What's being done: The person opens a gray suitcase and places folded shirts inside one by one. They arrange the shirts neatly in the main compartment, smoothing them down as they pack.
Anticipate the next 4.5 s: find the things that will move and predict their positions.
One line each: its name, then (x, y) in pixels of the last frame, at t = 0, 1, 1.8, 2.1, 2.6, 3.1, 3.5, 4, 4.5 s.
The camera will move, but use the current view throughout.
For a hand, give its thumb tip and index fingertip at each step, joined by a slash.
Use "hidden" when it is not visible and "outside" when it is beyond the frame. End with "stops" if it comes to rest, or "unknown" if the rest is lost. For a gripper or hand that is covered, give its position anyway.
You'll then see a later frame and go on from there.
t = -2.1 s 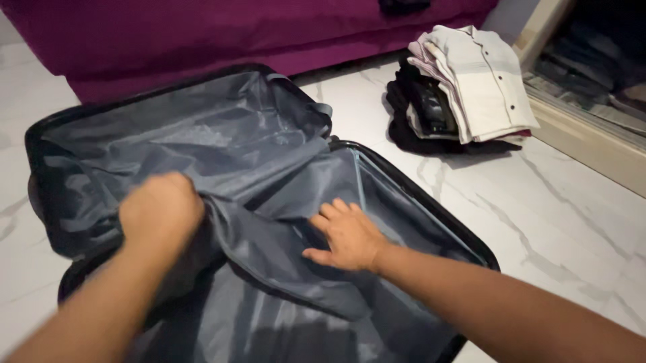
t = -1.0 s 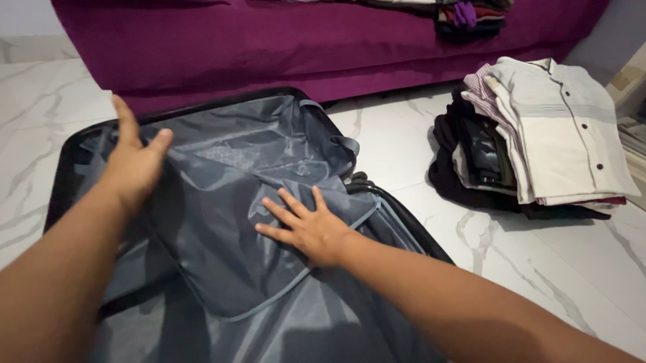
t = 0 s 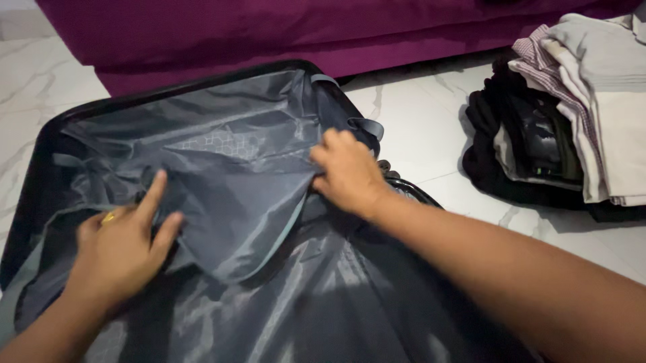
gray fabric suitcase divider flap: (187, 222) (197, 213) (233, 183) (199, 237) stops
white shirt with gray band and dark buttons: (618, 101) (618, 101) (618, 101) (618, 101) (618, 101) outside (641, 128) outside (641, 136)
left hand: (170, 215)/(149, 174) (151, 204)/(135, 204) (271, 183)/(259, 181) (410, 172)/(400, 155) (559, 197)/(530, 187) (595, 217)/(579, 218) (615, 216)/(587, 217) (643, 153)/outside (612, 165)/(588, 144)
right hand: (319, 182)/(316, 161) (280, 191)/(288, 181) (355, 206)/(342, 169) (472, 186)/(462, 152) (605, 180)/(604, 186) outside outside outside outside

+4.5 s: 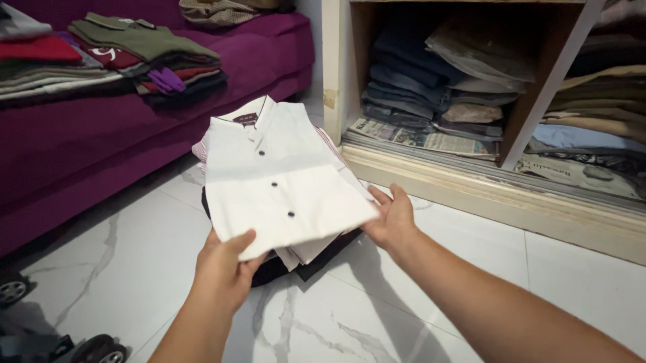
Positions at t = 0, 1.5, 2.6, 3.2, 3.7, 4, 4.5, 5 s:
white shirt with gray band and dark buttons: (278, 187) (224, 307) outside outside outside outside outside outside
left hand: (250, 232)/(239, 214) (123, 333)/(141, 287) outside outside outside outside outside outside
right hand: (387, 188)/(362, 190) (241, 213)/(234, 212) outside outside outside outside outside outside

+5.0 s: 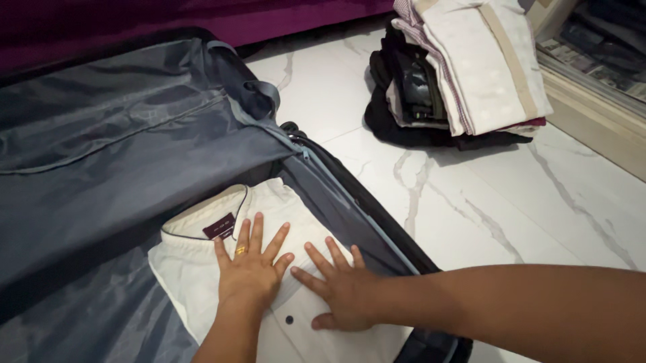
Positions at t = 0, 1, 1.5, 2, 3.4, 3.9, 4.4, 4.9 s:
white shirt with beige trim: (487, 61) (487, 61) (487, 61) (491, 45) (489, 84) (479, 109) (413, 126) (288, 247)
left hand: (291, 253)/(290, 220) (409, 160)/(416, 119) (459, 135)/(455, 131) (473, 92)/(476, 109) (497, 120)/(504, 112) (478, 77)/(472, 89) (389, 99)/(362, 44) (238, 280)/(203, 223)
right hand: (313, 330)/(293, 268) (457, 156)/(457, 114) (483, 131)/(509, 75) (527, 99)/(521, 85) (567, 95)/(546, 104) (531, 89)/(513, 98) (461, 57)/(435, 61) (334, 194)/(307, 163)

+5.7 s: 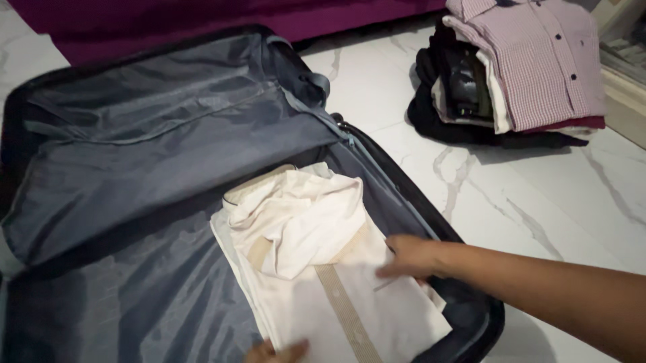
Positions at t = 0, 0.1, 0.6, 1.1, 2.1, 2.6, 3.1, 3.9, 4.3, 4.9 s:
white shirt with beige trim: (328, 274) (327, 272) (325, 266) (321, 263) (314, 256) (318, 261) (318, 261) (318, 261) (318, 261) (316, 269)
left hand: (289, 312)/(285, 310) (284, 303)/(282, 305) (255, 226)/(248, 227) (254, 226)/(236, 203) (250, 218)/(225, 208) (268, 211)/(254, 189) (290, 217)/(273, 191) (294, 272)/(262, 248) (286, 295)/(268, 266) (294, 345)/(272, 332)
right hand: (381, 276)/(385, 257) (369, 256)/(378, 245) (343, 195)/(344, 187) (329, 184)/(328, 160) (278, 206)/(270, 174) (319, 191)/(327, 162) (326, 201)/(321, 174) (333, 261)/(338, 227) (358, 266)/(366, 236) (377, 290)/(376, 231)

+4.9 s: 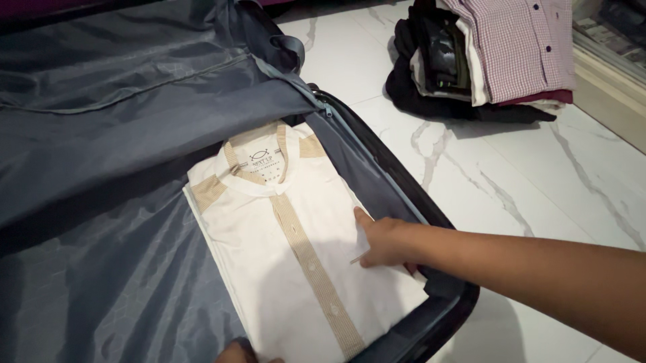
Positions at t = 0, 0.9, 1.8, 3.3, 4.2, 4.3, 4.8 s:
white shirt with beige trim: (301, 247) (302, 248) (308, 251) (187, 220) (171, 315) (171, 316) (169, 331)
left hand: (281, 325)/(257, 313) (316, 352)/(323, 313) (243, 271)/(270, 271) (21, 195)/(89, 179) (121, 359)/(78, 355) outside/(75, 352) (129, 350)/(68, 361)
right hand: (365, 264)/(361, 204) (356, 362)/(327, 315) (330, 286)/(336, 291) (268, 116)/(256, 129) (248, 275)/(260, 258) (248, 278)/(258, 255) (233, 275)/(257, 242)

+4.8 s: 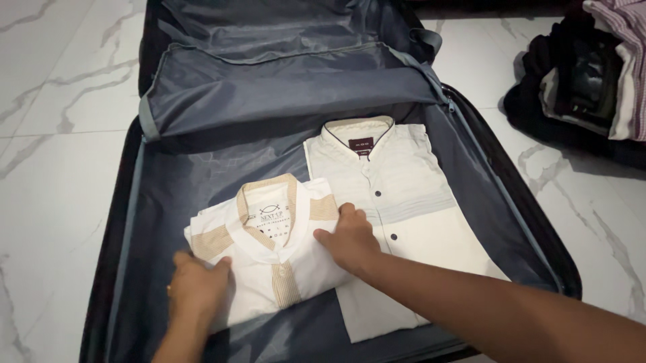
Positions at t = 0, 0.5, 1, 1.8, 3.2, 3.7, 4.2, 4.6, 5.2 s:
white shirt with gray band and dark buttons: (392, 217) (392, 217) (392, 217) (392, 217) (434, 219) (349, 129) (247, 66) (270, 219) (290, 246)
white shirt with beige trim: (275, 254) (260, 218) (253, 214) (231, 215) stops
left hand: (227, 263)/(185, 254) (211, 231)/(203, 218) (204, 202)/(182, 188) (309, 250)/(316, 207) (360, 200)/(376, 225) (271, 83)/(303, 107) (157, 25)/(94, 1) (203, 231)/(183, 204) (229, 251)/(215, 255)
right hand: (318, 234)/(341, 215) (311, 199)/(327, 185) (304, 194)/(314, 184) (361, 195)/(369, 171) (484, 99)/(470, 108) (471, 19)/(454, 29) outside (359, 190)/(363, 191) (356, 237)/(363, 240)

